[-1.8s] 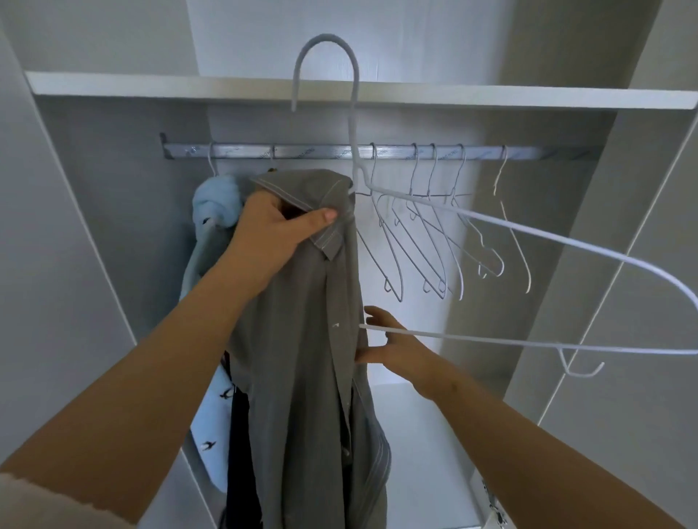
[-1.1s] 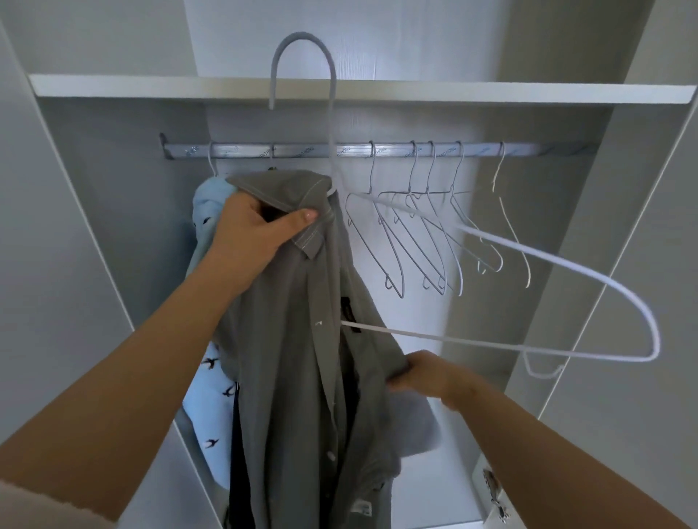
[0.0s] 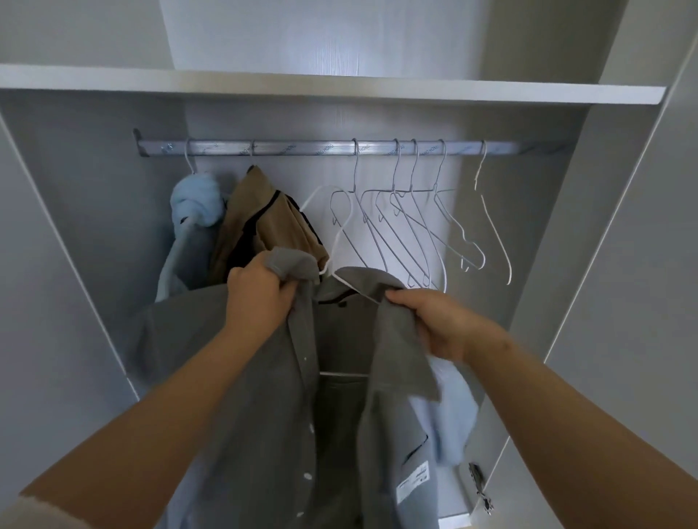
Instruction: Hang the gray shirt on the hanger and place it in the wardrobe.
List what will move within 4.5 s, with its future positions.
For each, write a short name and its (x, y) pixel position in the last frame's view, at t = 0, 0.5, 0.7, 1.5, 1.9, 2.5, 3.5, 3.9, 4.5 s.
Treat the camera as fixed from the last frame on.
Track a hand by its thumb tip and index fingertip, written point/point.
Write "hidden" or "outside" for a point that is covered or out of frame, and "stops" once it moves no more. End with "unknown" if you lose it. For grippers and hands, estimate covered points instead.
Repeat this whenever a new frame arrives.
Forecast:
gray collared shirt: (305, 398) (332, 396) (337, 401) (357, 410) (361, 403) (367, 405) (355, 409) (353, 411) (352, 420)
white wire hanger: (329, 273) (332, 254) (355, 267) (390, 276) (400, 280) (387, 292) (376, 299) (371, 297) (375, 305)
left hand: (290, 275)/(291, 260) (305, 266)/(302, 235) (331, 279)/(332, 258) (347, 267)/(330, 291) (341, 270)/(340, 269) (353, 298)/(355, 305) (354, 307)/(354, 288) (350, 304)/(355, 289) (347, 313)/(342, 309)
right hand: (382, 297)/(379, 312) (411, 256)/(411, 276) (393, 255)/(397, 278) (409, 259)/(419, 297) (416, 267)/(427, 301) (405, 272)/(410, 305) (402, 300)/(400, 300) (385, 294)/(387, 312) (375, 307)/(378, 324)

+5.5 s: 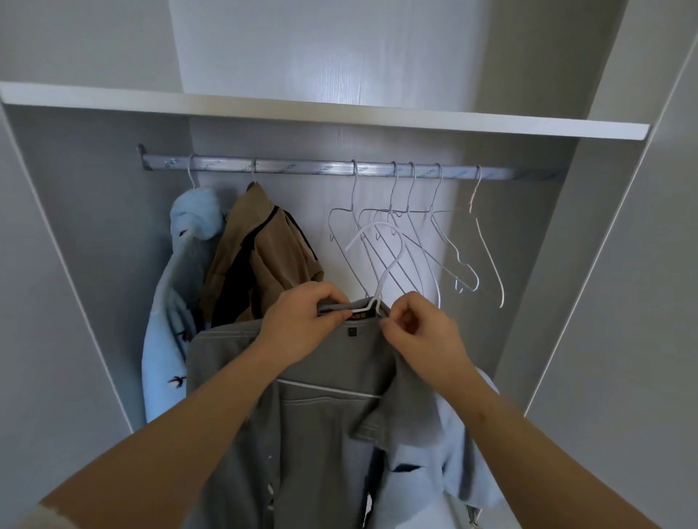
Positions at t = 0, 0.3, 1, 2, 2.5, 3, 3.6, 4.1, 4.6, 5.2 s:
gray collared shirt: (333, 420) (343, 424) (379, 429) (488, 425) (522, 448) (392, 386) (322, 293) (303, 311) (320, 315) (316, 335)
white wire hanger: (375, 302) (379, 302) (413, 310) (535, 306) (515, 318) (384, 283) (329, 186) (324, 197) (329, 201) (329, 201)
left hand: (347, 312)/(350, 307) (350, 309)/(356, 301) (389, 321)/(389, 306) (393, 307)/(402, 259) (454, 302)/(460, 306) (344, 281)/(349, 275) (294, 229)/(300, 225) (312, 246)/(305, 238) (313, 338)/(302, 326) (301, 357)/(307, 368)
right hand: (384, 319)/(390, 321) (400, 297)/(412, 344) (432, 321)/(442, 353) (551, 331)/(569, 355) (537, 343)/(535, 359) (398, 311)/(396, 316) (330, 213)/(325, 212) (318, 234)/(312, 241) (333, 334)/(329, 335) (299, 439)/(302, 407)

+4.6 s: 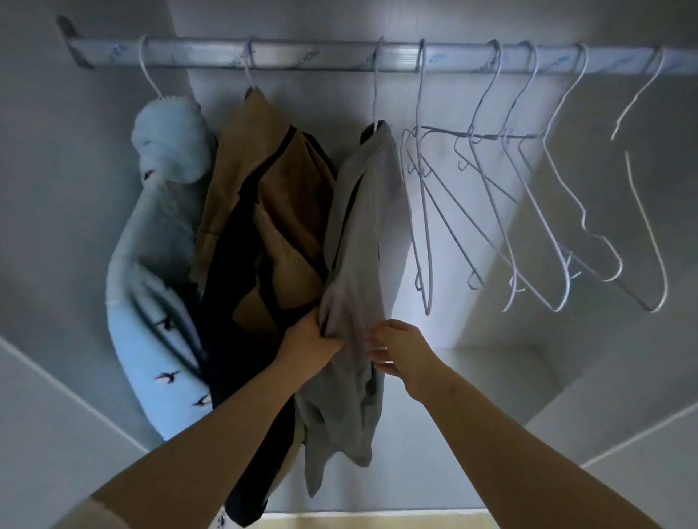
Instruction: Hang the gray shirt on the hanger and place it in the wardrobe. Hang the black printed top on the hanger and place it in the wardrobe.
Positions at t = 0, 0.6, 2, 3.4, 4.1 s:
gray collared shirt: (354, 300) (355, 375) outside hidden hidden
left hand: (345, 332)/(330, 310) (324, 380)/(334, 395) (369, 459)/(375, 442) unknown
right hand: (373, 332)/(367, 330) (318, 524)/(324, 460) (402, 489)/(401, 479) unknown

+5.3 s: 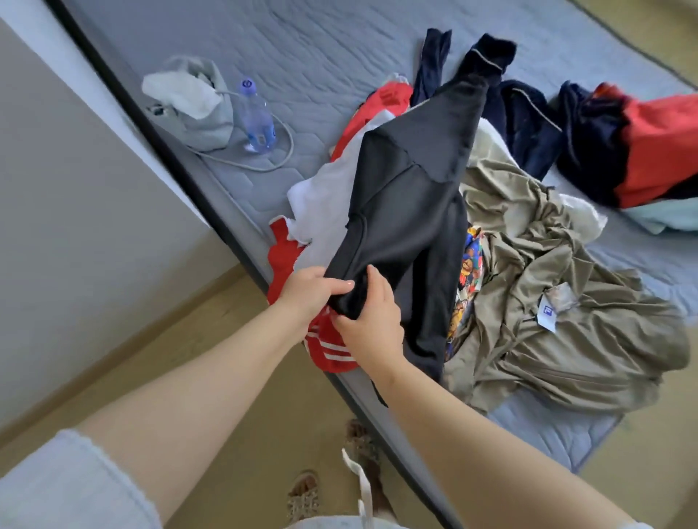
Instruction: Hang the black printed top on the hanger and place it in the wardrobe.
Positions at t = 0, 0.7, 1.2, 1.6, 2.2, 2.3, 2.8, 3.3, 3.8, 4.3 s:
black printed top: (409, 224) (375, 363) outside hidden hidden hidden hidden hidden hidden hidden
left hand: (352, 286)/(354, 284) (12, 276)/(6, 416) unknown

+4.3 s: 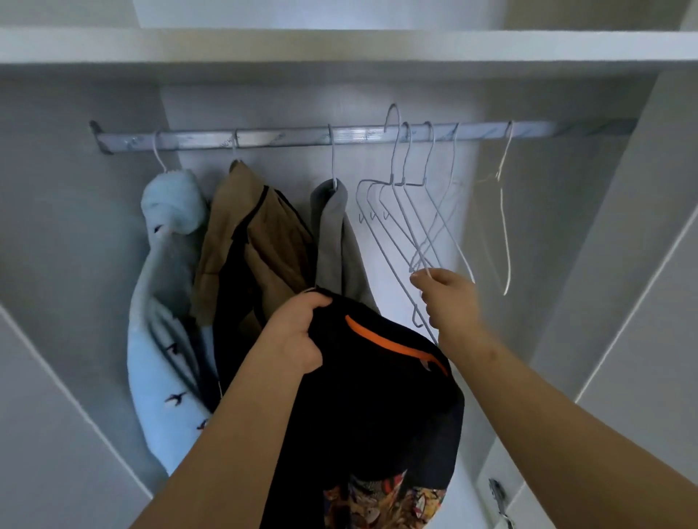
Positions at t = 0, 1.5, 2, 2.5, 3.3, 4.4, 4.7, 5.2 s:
black printed top: (365, 414) outside outside outside outside outside outside outside
white wire hanger: (398, 235) (480, 407) (537, 472) (661, 522) (631, 492) (471, 301) (378, 298) (356, 341)
left hand: (342, 305)/(347, 308) (504, 444)/(522, 430) (351, 372)/(340, 380) (379, 374)/(367, 366) (633, 453)/(656, 469) (464, 330)/(459, 320) (351, 349)/(384, 329) (356, 400)/(359, 398)
right hand: (415, 277)/(408, 281) (531, 466)/(532, 462) (557, 433)/(582, 461) (651, 481)/outside (615, 478)/outside (518, 504)/(525, 487) (596, 456)/(599, 446) (652, 429)/(655, 427)

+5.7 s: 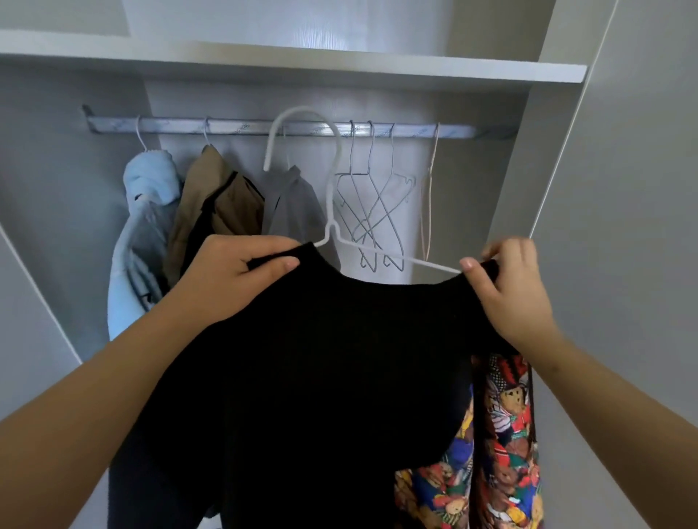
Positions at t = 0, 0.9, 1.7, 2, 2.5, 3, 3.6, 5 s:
gray collared shirt: (294, 213) (294, 213) (294, 213) (294, 213) (294, 213) (256, 207) (204, 187) (220, 189)
white wire hanger: (289, 165) (289, 165) (289, 165) (289, 165) (289, 165) (286, 162) (241, 160) (250, 161)
black printed top: (327, 387) (384, 406) (441, 440) (467, 424) (407, 364) (327, 268) (287, 249) (300, 262)
white wire hanger: (332, 240) (412, 271) (443, 302) (452, 301) (371, 253) (318, 181) (281, 160) (290, 170)
left hand: (296, 254)/(311, 231) (362, 281)/(338, 297) (398, 315)/(399, 302) (369, 309)/(367, 291) (312, 247)/(314, 237) (283, 208)/(271, 189) (251, 207)/(242, 193) (264, 209)/(261, 187)
right hand: (462, 254)/(477, 265) (485, 257)/(493, 294) (471, 318)/(496, 349) (481, 330)/(492, 352) (376, 277)/(377, 292) (324, 201)/(318, 205) (286, 176)/(280, 181) (298, 185)/(296, 195)

